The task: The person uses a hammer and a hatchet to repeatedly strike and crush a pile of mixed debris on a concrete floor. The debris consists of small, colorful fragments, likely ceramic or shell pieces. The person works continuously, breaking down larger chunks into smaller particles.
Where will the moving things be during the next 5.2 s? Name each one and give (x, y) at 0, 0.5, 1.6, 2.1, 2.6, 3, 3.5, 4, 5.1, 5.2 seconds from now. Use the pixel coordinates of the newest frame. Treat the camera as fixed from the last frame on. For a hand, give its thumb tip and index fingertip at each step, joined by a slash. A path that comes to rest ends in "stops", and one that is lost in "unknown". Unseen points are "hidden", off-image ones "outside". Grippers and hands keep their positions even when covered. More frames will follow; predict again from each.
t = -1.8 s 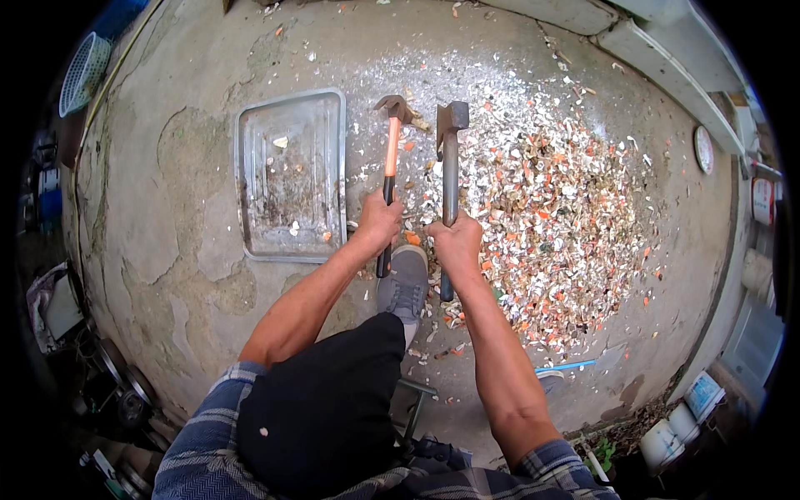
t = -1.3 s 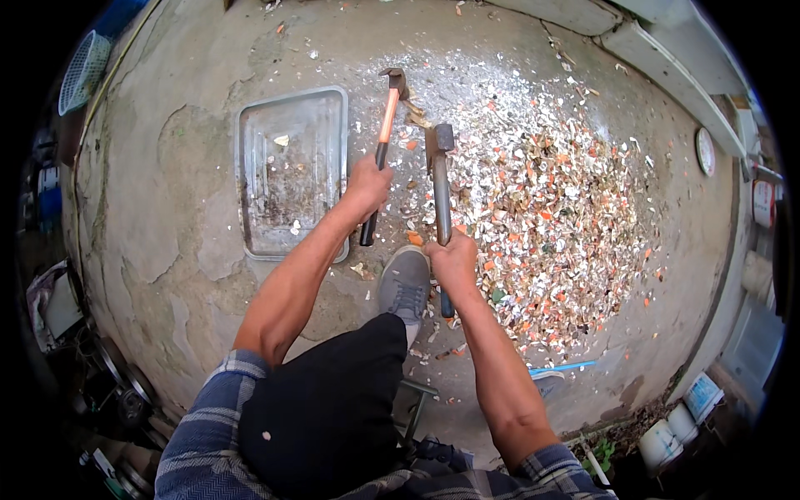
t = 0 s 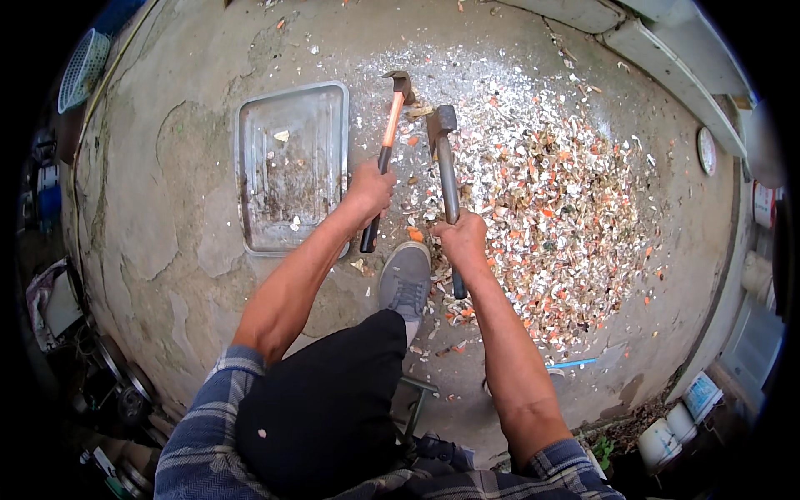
claw hammer with orange and black handle: (385, 152) (390, 168) (391, 173) (391, 174) (389, 176) (388, 170) (388, 180) stops
hatchet with gray metal handle: (449, 190) (448, 190) (466, 129) (457, 126) (456, 137) (446, 160) (452, 163) (449, 168) (450, 167) (451, 153)
tan-brown chunk of debris: (420, 110) (420, 110) (403, 105) hidden hidden hidden hidden hidden hidden hidden
left hand: (395, 178)/(392, 175) (402, 194)/(399, 191) (397, 200)/(389, 199) (394, 203)/(387, 203) (392, 196)/(385, 198) (391, 196)/(384, 197) (392, 206)/(385, 206) (393, 203)/(387, 205) (389, 201)/(383, 203) (389, 208)/(381, 208)
right hand: (442, 228)/(447, 224) (439, 228)/(446, 226) (462, 177)/(468, 174) (453, 173)/(461, 171) (454, 185)/(461, 181) (448, 200)/(452, 197) (454, 200)/(458, 196) (453, 200)/(459, 195) (460, 206)/(467, 197) (461, 203)/(468, 198)

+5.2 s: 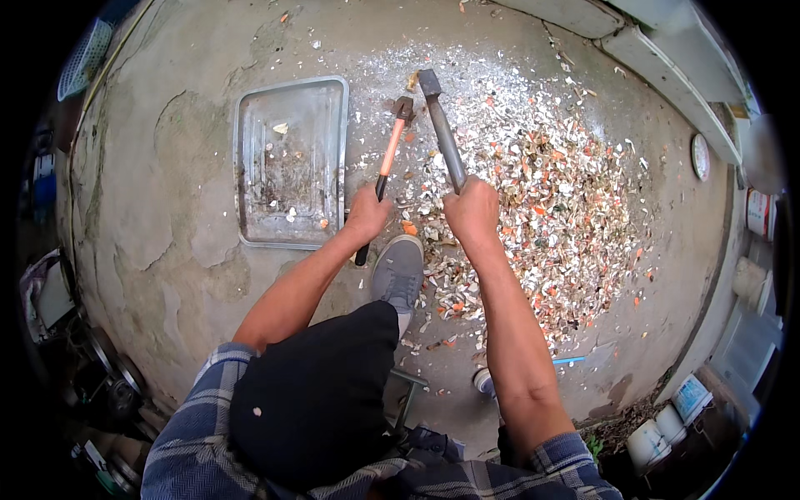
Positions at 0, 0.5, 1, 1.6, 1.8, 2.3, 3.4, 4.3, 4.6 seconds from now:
hatchet with gray metal handle: (449, 150) (444, 162) (447, 164) (443, 168) (440, 171) (453, 129) (457, 119) (441, 154) (438, 163)
left hand: (386, 202)/(378, 202) (386, 203)/(378, 203) (387, 204)/(380, 204) (385, 205)/(381, 204) (383, 213)/(380, 214) (386, 214)/(384, 217) (382, 214)/(378, 216) (378, 215)/(375, 219) (386, 212)/(382, 216)
right hand: (458, 199)/(464, 195) (450, 202)/(456, 195) (451, 202)/(459, 201) (448, 206)/(450, 204) (445, 207)/(447, 205) (449, 175)/(457, 170) (451, 169)/(461, 170) (450, 198)/(455, 193) (441, 194)/(448, 191)

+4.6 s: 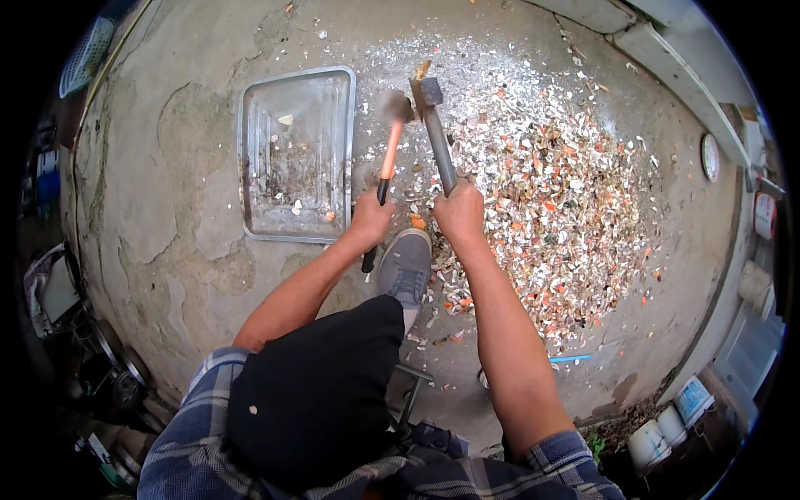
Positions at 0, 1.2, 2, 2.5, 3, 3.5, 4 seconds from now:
claw hammer with orange and black handle: (385, 177) (377, 186) (376, 187) (391, 158) (423, 143) (430, 157) (424, 157)
hatchet with gray metal handle: (442, 156) (433, 176) (441, 170) (504, 122) (498, 153) (504, 171) (525, 164)
left hand: (390, 207)/(385, 210) (386, 212)/(385, 212) (385, 212)/(382, 213) (401, 190)/(398, 188) (432, 173)/(428, 172) (432, 192)/(427, 191) (430, 188)/(427, 185)
right hand: (445, 188)/(452, 185) (436, 214)/(447, 207) (443, 211)/(454, 206) (489, 162)/(499, 157) (489, 187)/(496, 188) (487, 204)/(495, 204) (506, 200)/(514, 202)

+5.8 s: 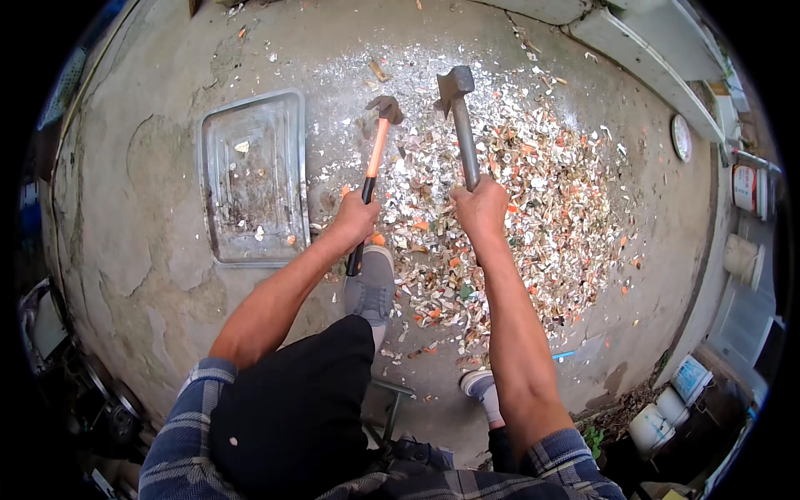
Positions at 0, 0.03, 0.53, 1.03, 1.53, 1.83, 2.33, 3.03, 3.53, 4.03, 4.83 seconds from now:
claw hammer with orange and black handle: (371, 177) (370, 175) (373, 174) (374, 175) (363, 172) (340, 117) (342, 131) (343, 138) (330, 119) (365, 146) (370, 144)
hatchet with gray metal handle: (469, 155) (472, 148) (452, 151) (445, 157) (470, 158) (448, 109) (442, 122) (451, 130) (447, 117) (465, 140) (439, 183)
elongated yellow-brown fragment: (378, 70) (378, 70) (378, 70) (378, 70) (378, 70) (378, 70) (378, 70) (380, 67) (367, 69) (406, 95) (410, 98)
left hand: (378, 205)/(374, 204) (379, 204)/(375, 203) (384, 203)/(380, 203) (385, 201)/(379, 202) (376, 194)/(373, 194) (355, 140)/(353, 141) (354, 152)/(346, 154) (352, 162)/(346, 163) (347, 141)/(340, 142) (374, 172)/(370, 173) (380, 171)/(375, 172)
right hand: (461, 189)/(471, 188) (462, 186)/(473, 185) (450, 190)/(461, 188) (448, 191)/(455, 191) (456, 196)/(466, 195) (437, 151)/(451, 152) (434, 161)/(448, 163) (441, 166)/(453, 168) (437, 156)/(451, 158) (456, 177)/(465, 176) (433, 222)/(447, 224)

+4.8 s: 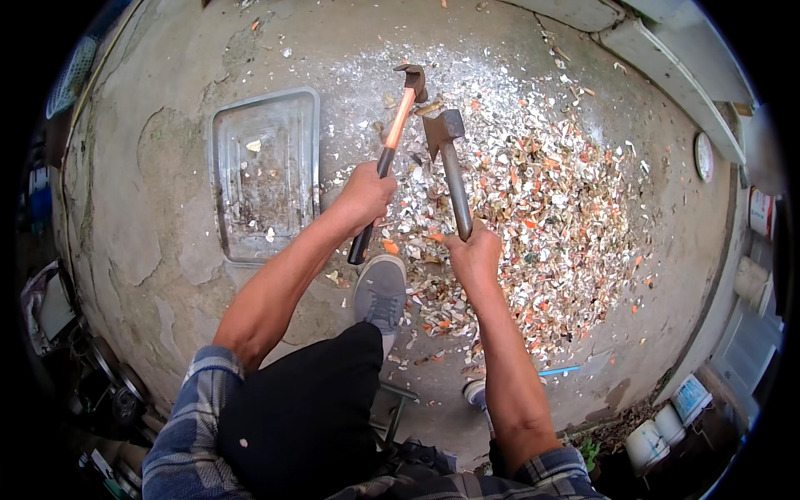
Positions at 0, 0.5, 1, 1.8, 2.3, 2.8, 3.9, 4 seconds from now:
claw hammer with orange and black handle: (388, 154) (387, 166) stops
hatchet with gray metal handle: (458, 196) (492, 151) (487, 135) (471, 150) (469, 147) (466, 147) (467, 149) (480, 131)
left hand: (397, 183)/(391, 184) (398, 195)/(391, 196) (396, 192)/(387, 196) (396, 195)/(388, 198) (395, 198)/(387, 202) (391, 196)/(383, 203) stops
right hand: (449, 237)/(463, 240) (476, 196)/(489, 198) (475, 176)/(486, 180) (474, 190)/(484, 185) (476, 186)/(487, 184) (476, 186)/(485, 183) (478, 192)/(487, 190) (478, 177)/(489, 177)

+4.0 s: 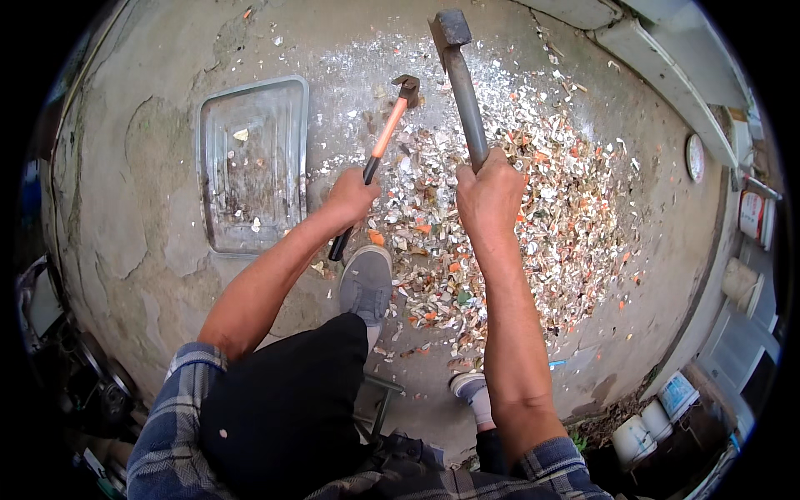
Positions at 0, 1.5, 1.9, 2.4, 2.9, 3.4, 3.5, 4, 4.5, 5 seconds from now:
claw hammer with orange and black handle: (372, 160) (328, 152) (384, 196) (375, 207) (355, 185) (356, 200) (350, 184) hidden (459, 204) (426, 207)
hatchet with gray metal handle: (472, 122) (482, 217) (494, 233) (494, 196) (492, 283) (458, 364) (458, 375) (442, 371) (473, 364) (550, 222)
left hand: (376, 189)/(371, 189) (344, 179)/(339, 183) (378, 227)/(373, 231) (369, 236)/(362, 238) (358, 216)/(353, 215) (367, 231)/(359, 232) (351, 215)/(342, 217) unknown
right hand: (468, 168)/(480, 168) (464, 258)/(474, 263) (473, 272)/(483, 279) (476, 239)/(486, 248) (475, 323)/(483, 329) (440, 395)/(444, 398) (436, 399)/(438, 401) (428, 386)/(434, 384) (455, 382)/(460, 381) (523, 253)/(527, 254)

